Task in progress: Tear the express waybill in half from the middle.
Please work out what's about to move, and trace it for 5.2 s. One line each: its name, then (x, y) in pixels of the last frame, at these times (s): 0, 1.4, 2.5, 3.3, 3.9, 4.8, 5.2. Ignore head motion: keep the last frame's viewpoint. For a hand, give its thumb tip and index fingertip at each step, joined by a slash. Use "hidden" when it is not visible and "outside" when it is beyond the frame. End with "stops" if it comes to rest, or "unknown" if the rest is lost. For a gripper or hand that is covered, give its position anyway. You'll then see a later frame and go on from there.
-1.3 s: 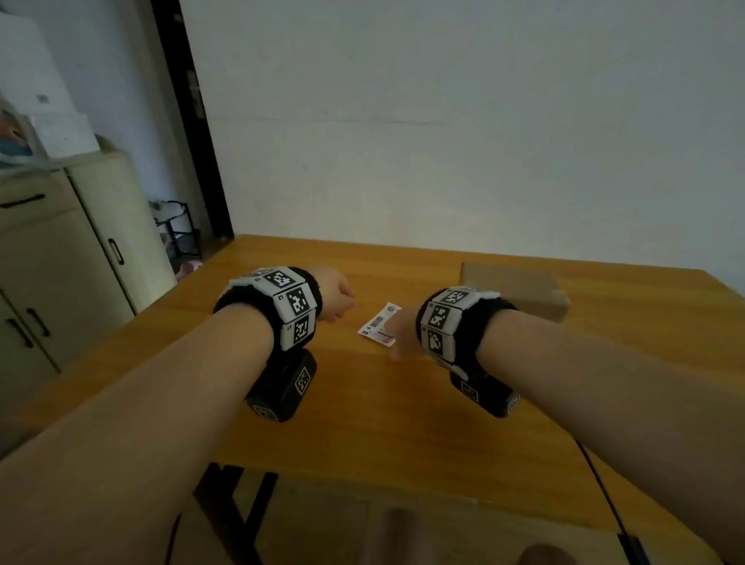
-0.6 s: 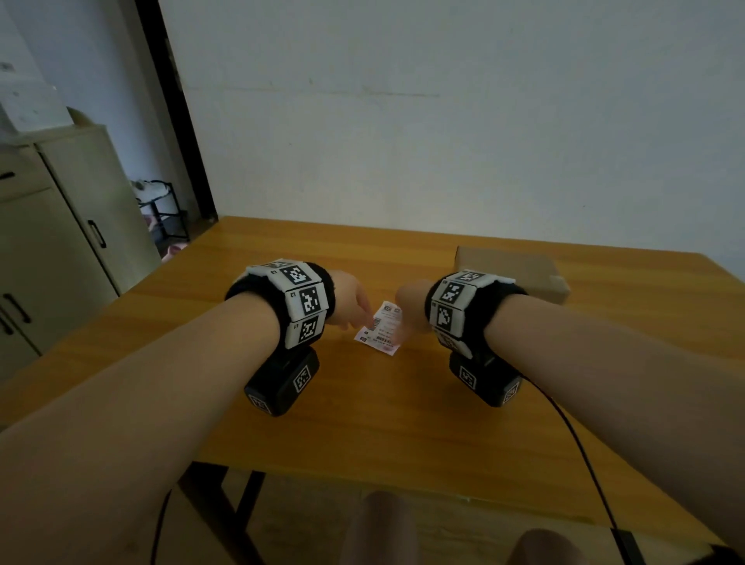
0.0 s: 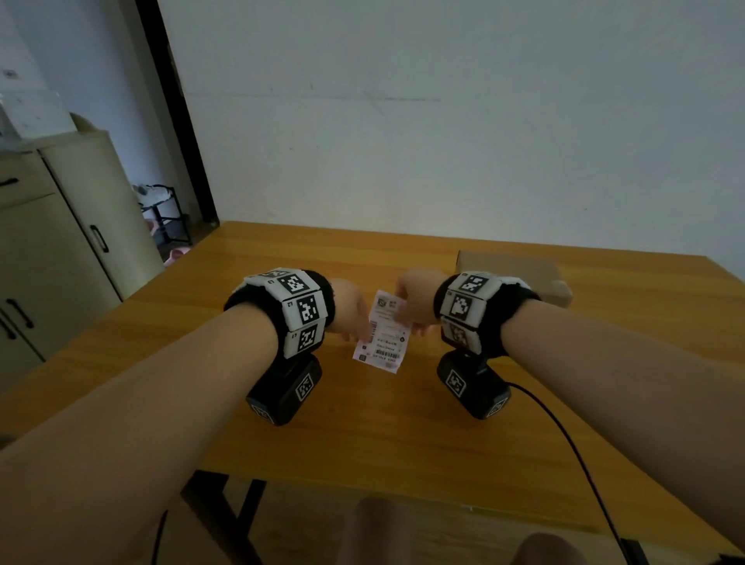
printed white express waybill: (384, 333) (505, 312) (536, 313) (509, 272) (515, 258) stops
left hand: (373, 331)/(363, 332) (492, 274)/(492, 273) (515, 281)/(516, 293) (504, 258)/(510, 263) (505, 256)/(507, 259) (508, 262)/(507, 260) (509, 262)/(511, 261)
right hand: (396, 319)/(402, 313) (508, 270)/(507, 274) (515, 266)/(513, 273) (502, 269)/(508, 266) (506, 263)/(515, 266) (512, 267)/(519, 270) (513, 269)/(519, 270)

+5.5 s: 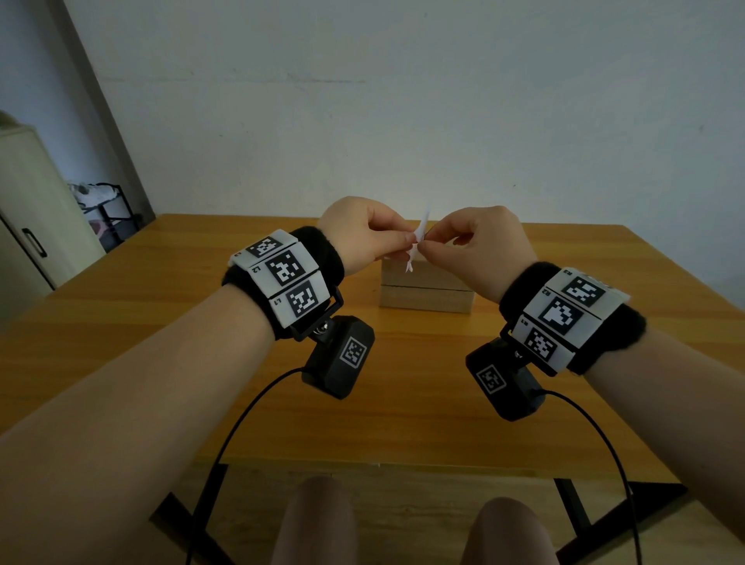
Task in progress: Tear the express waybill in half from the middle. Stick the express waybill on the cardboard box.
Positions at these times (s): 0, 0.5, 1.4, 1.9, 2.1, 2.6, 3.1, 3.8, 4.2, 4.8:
printed white express waybill: (419, 235) (420, 231) (437, 227) (421, 234) (418, 241) (430, 242) (446, 225) (470, 216) (495, 209) (465, 228)
blank white backing paper: hidden (412, 213) (354, 261) (348, 312) (363, 312) stops
brown cardboard box: (427, 278) (427, 278) (427, 278) (427, 278) (427, 278) (427, 278) (427, 278) (439, 269) (455, 286) (447, 298)
left hand: (413, 232)/(419, 234) (411, 229)/(415, 231) (319, 258)/(322, 264) (316, 301)/(307, 312) (347, 288)/(319, 266) (417, 224)/(408, 227) (408, 211)/(405, 217) (398, 260)/(403, 255) (438, 262)/(418, 228) (453, 281)/(402, 299)
right hand: (419, 236)/(421, 240) (428, 230)/(429, 240) (461, 226)/(458, 228) (449, 228)/(432, 217) (443, 220)/(430, 218) (444, 202)/(433, 209) (479, 210)/(479, 209) (482, 238)/(483, 237) (507, 233)/(508, 230) (478, 256)/(476, 251)

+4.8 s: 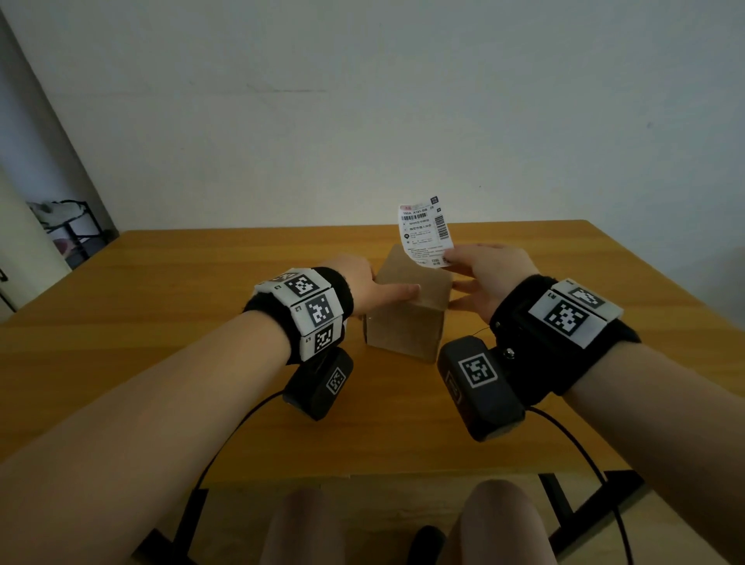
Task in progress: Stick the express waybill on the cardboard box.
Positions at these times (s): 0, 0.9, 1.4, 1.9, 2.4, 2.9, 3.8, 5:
printed white express waybill: (425, 233) (423, 238) (428, 255) (426, 254) stops
brown cardboard box: (411, 303) (426, 272) (426, 266) (424, 266) (424, 267) (426, 268) (426, 268) (419, 269)
left hand: (417, 285)/(371, 306) (417, 307)/(399, 212) (417, 304)/(394, 211) (402, 288)/(386, 206) (409, 239)/(393, 211) (412, 230)/(393, 214) (422, 252)/(393, 216) (422, 253)/(395, 215)
right hand: (439, 260)/(437, 255) (438, 250)/(444, 256) (439, 263)/(452, 273) (437, 261)/(448, 272) (437, 265)/(447, 276) (438, 262)/(447, 274) (438, 266)/(446, 278) (401, 279)/(435, 219)

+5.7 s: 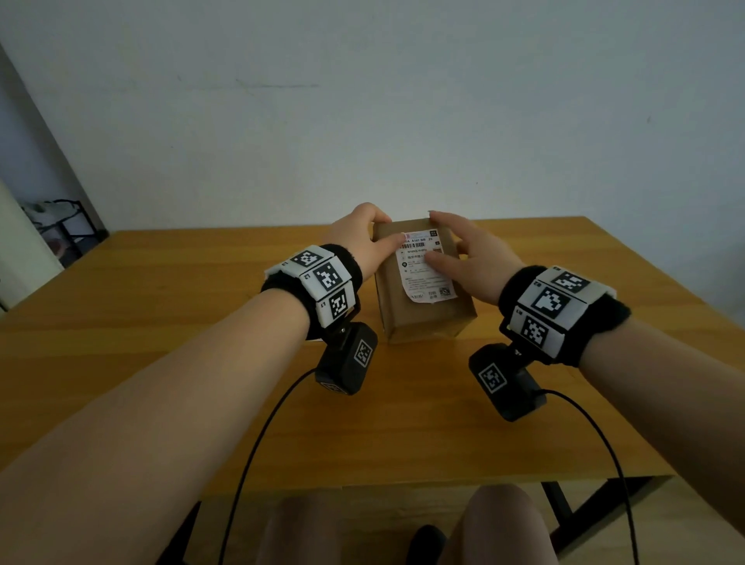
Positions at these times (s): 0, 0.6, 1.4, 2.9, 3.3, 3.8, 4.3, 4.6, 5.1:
printed white express waybill: (425, 267) (428, 265) (423, 271) (423, 271) (423, 271) (430, 277) stops
left hand: (406, 231)/(389, 223) (416, 254)/(383, 198) (410, 293)/(416, 232) (406, 310)/(405, 227) (406, 312)/(405, 229) (413, 300)/(413, 237) (410, 231)/(399, 229) (408, 231)/(397, 229) (417, 272)/(400, 233)
right hand: (424, 252)/(431, 209) (425, 268)/(447, 209) (436, 263)/(424, 221) (433, 293)/(429, 223) (427, 264)/(435, 209) (428, 255)/(438, 219) (438, 232)/(441, 219) (446, 222)/(442, 221) (429, 258)/(439, 217)

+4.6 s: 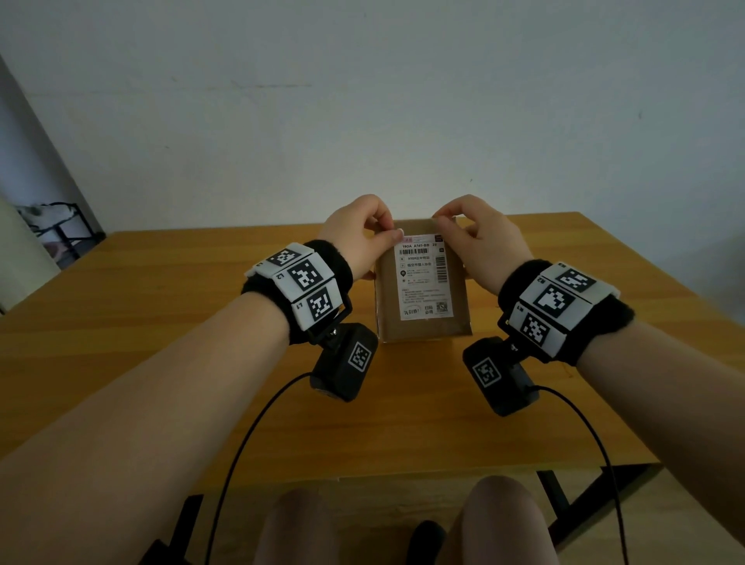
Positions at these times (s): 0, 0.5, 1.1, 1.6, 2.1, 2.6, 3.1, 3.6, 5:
printed white express waybill: (424, 276) (422, 276) (425, 280) (424, 279) (424, 277) (410, 261) (396, 250) (389, 248) (393, 257)
brown cardboard box: (423, 282) (421, 283) (425, 287) (423, 287) (423, 286) (408, 279) (396, 278) (391, 276) (397, 290)
left hand: (402, 227)/(391, 225) (410, 267)/(394, 229) (416, 324)/(397, 232) (408, 324)/(395, 231) (398, 268)/(396, 235) (390, 255)/(385, 228) (383, 259)/(378, 245) (318, 310)/(308, 314) (321, 159)/(314, 145)
right hand: (438, 218)/(435, 217) (422, 253)/(432, 214) (423, 312)/(438, 212) (445, 323)/(439, 213) (445, 249)/(434, 218) (414, 321)/(417, 230) (392, 289)/(408, 237) (371, 293)/(384, 226) (413, 149)/(432, 113)

